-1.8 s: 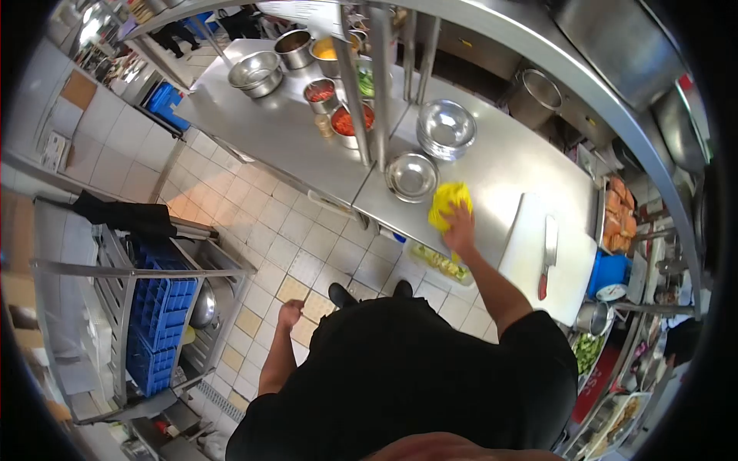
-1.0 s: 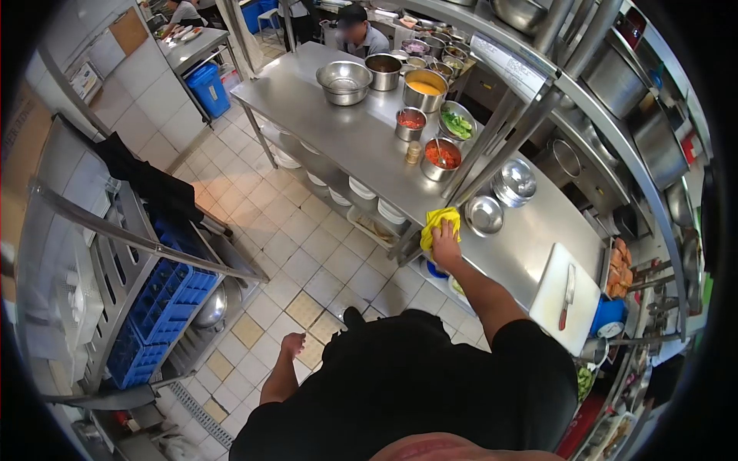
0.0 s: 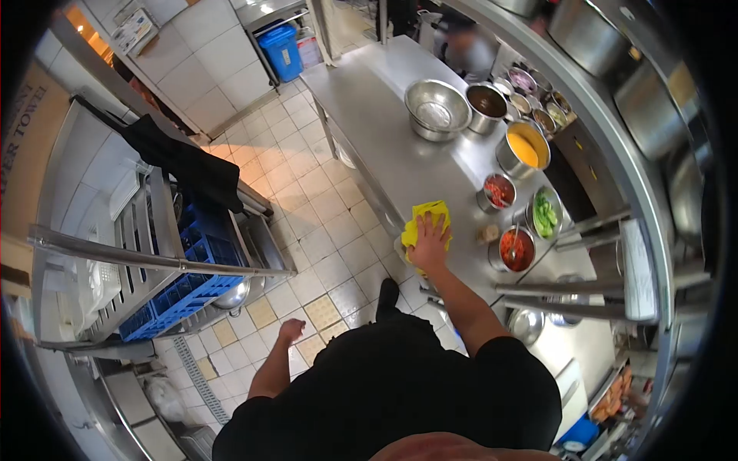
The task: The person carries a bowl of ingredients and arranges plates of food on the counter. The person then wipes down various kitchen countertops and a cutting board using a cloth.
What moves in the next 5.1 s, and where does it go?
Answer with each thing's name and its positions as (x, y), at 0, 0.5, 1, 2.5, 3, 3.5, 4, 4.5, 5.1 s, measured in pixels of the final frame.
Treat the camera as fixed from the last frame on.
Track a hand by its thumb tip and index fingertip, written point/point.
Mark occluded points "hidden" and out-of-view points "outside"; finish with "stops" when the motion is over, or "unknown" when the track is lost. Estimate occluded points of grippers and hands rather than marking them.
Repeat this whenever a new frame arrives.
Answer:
yellow cleaning cloth: (426, 228) (389, 178) (364, 137) (333, 64) (299, 74) (350, 121) (393, 187) (354, 358) (272, 405)
left hand: (304, 330)/(305, 326) (305, 296)/(304, 301) (280, 262)/(280, 267) (250, 165)/(250, 173) (247, 195)/(247, 199) (261, 208)/(261, 211) (280, 200)/(284, 200) (290, 241)/(290, 237) (379, 340)/(376, 334)
right hand: (413, 245)/(423, 216) (375, 187)/(390, 157) (353, 136)/(369, 121) (330, 66)/(340, 52) (295, 84)/(292, 66) (346, 145)/(348, 122) (383, 198)/(389, 187) (354, 356)/(358, 355) (279, 410)/(278, 407)

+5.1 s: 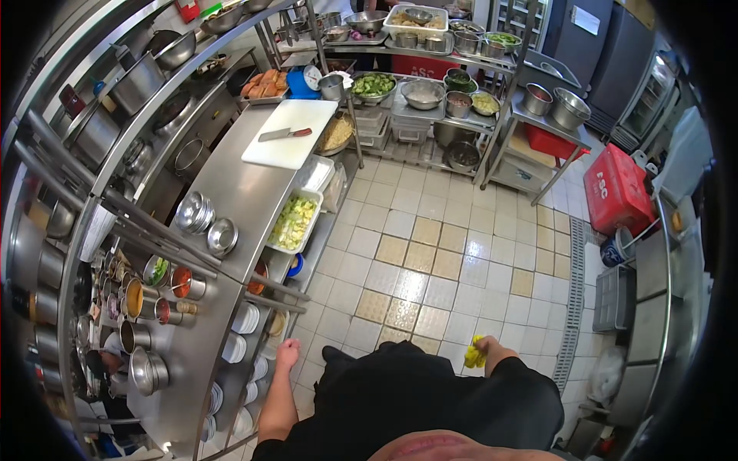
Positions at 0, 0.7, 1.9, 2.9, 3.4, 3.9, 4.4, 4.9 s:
yellow cleaning cloth: (475, 353) (410, 279) (444, 259) (340, 127) (268, 183) stops
left hand: (298, 343)/(299, 346) (297, 339)/(297, 342) (323, 183)/(325, 186) (266, 141)/(268, 143) (237, 163)/(237, 171) (294, 117)/(295, 119) (309, 110)/(311, 111) (302, 114)/(304, 116)
right hand: (473, 345)/(472, 348) (393, 274)/(403, 274) (434, 246)/(432, 248) (328, 100)/(328, 101) (280, 115)/(269, 108) outside outside outside

